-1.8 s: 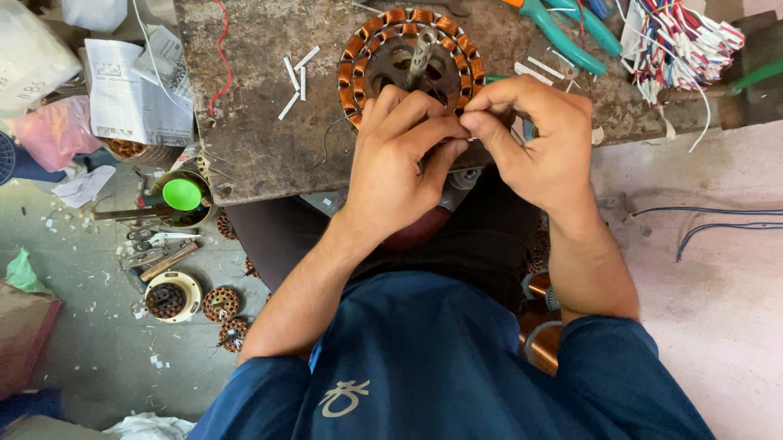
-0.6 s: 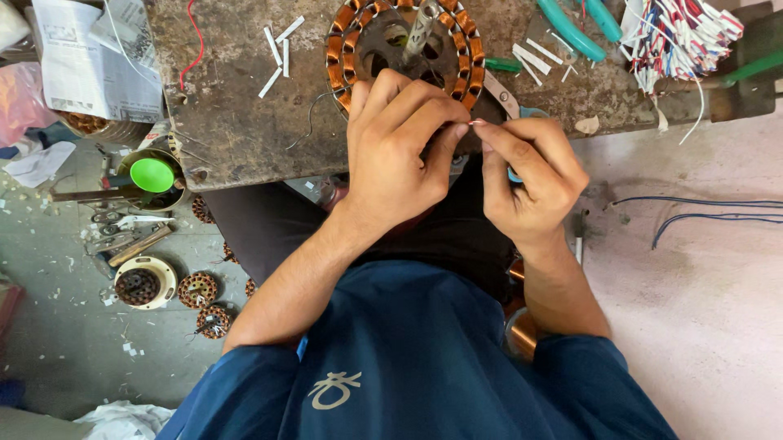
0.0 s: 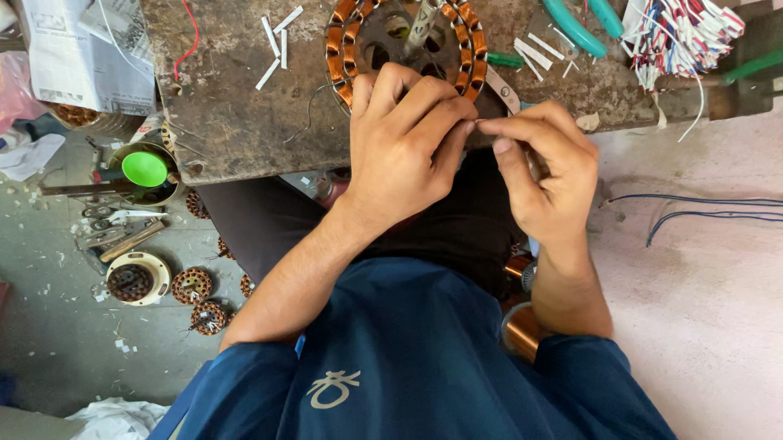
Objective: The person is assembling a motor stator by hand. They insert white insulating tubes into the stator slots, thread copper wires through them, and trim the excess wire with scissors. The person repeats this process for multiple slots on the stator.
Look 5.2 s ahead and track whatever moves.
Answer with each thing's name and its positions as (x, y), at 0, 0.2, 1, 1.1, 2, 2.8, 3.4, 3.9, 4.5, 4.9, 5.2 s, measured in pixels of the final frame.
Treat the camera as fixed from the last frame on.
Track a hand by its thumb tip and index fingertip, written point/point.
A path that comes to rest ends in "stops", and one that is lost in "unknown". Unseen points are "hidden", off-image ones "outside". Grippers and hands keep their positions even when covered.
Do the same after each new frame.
right hand: (499, 140)/(492, 124) (489, 142)/(495, 129) (504, 141)/(490, 124) (504, 139)/(491, 125) (499, 135)/(493, 124) (486, 142)/(497, 134) (487, 128)/(500, 124) (489, 125)/(503, 124) (482, 115)/(495, 113) (484, 110)/(497, 108) (482, 147)/(494, 146)

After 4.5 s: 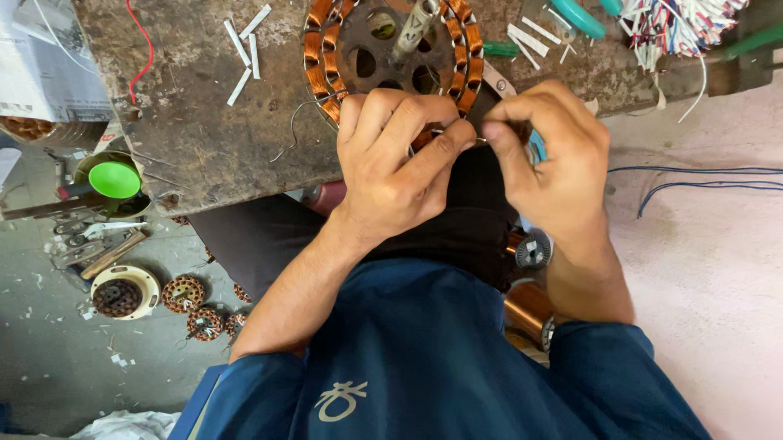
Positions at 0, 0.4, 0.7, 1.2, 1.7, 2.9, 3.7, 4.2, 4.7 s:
left hand: (463, 144)/(469, 123) (463, 143)/(471, 122) (468, 142)/(469, 127) (473, 152)/(470, 136) (468, 149)/(466, 136) (463, 145)/(464, 135) (463, 155)/(463, 143) (468, 141)/(465, 133) (468, 149)/(467, 136)
right hand: (484, 123)/(498, 121) (485, 117)/(499, 116) (485, 156)/(498, 155) (498, 124)/(511, 129) (484, 148)/(503, 145) (481, 157)/(493, 152) (477, 141)/(494, 139) (483, 151)/(492, 147) (482, 135)/(496, 133)

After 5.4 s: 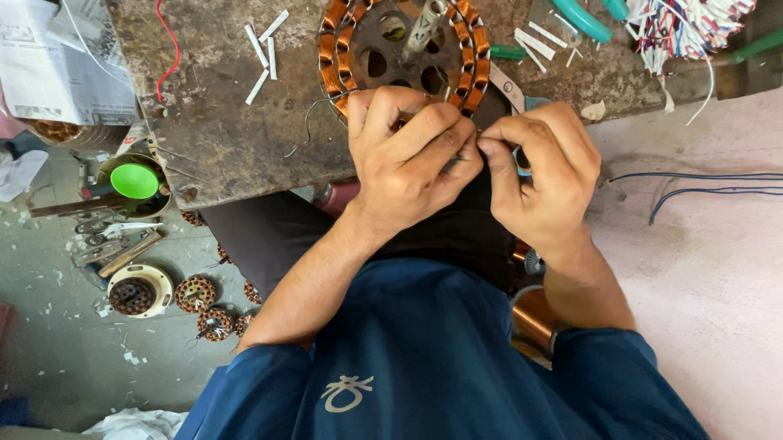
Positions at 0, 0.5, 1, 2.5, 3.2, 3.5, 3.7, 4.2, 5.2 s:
blue-handled scissors: (514, 95) (514, 95) (514, 95) (514, 95) (526, 103) (538, 107) (576, 170) (510, 233) (501, 226)
thin stator lead wire: (478, 136) (484, 135) (479, 131) (481, 132) (484, 123) (483, 120) (486, 123) (487, 118) (481, 113)
left hand: (474, 138)/(471, 124) (477, 142)/(474, 129) (473, 140)/(471, 123) (472, 142)/(475, 122) (477, 131)/(474, 119) (471, 128)/(472, 116) (473, 127)/(475, 118) (477, 121)/(480, 114) (473, 121)/(474, 113)
right hand: (484, 134)/(497, 132) (489, 135)/(495, 131) (486, 130)/(499, 128) (492, 131)/(499, 129) (537, 138)/(554, 123) (542, 168)/(556, 134) (567, 236)/(551, 199) (569, 276)/(509, 299) (552, 266)/(508, 289)

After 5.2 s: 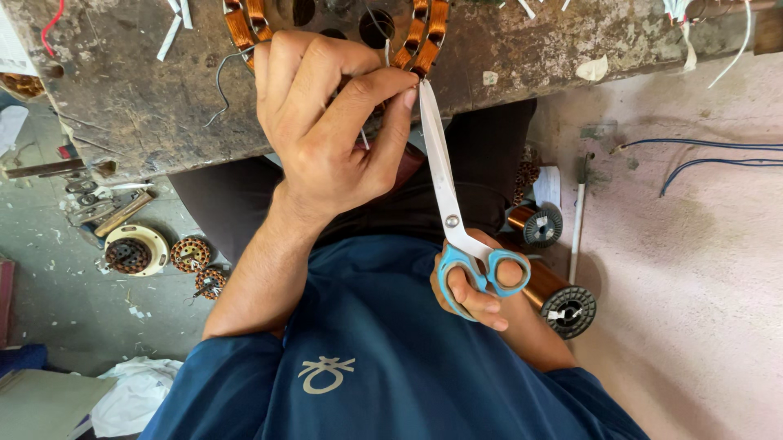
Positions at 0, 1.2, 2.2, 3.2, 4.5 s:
blue-handled scissors: (453, 221) outside stops
thin stator lead wire: (418, 78) (424, 78) (411, 86) (405, 88) (407, 81)
left hand: (413, 88)/(406, 78) (408, 89)/(411, 74) (407, 100)/(399, 90) (399, 96)/(395, 87) (396, 83)/(390, 66)
right hand: (519, 267)/(462, 294) (475, 92)/(458, 74) (432, 79)/(437, 70) (434, 91)/(421, 84) (414, 101)/(427, 69)

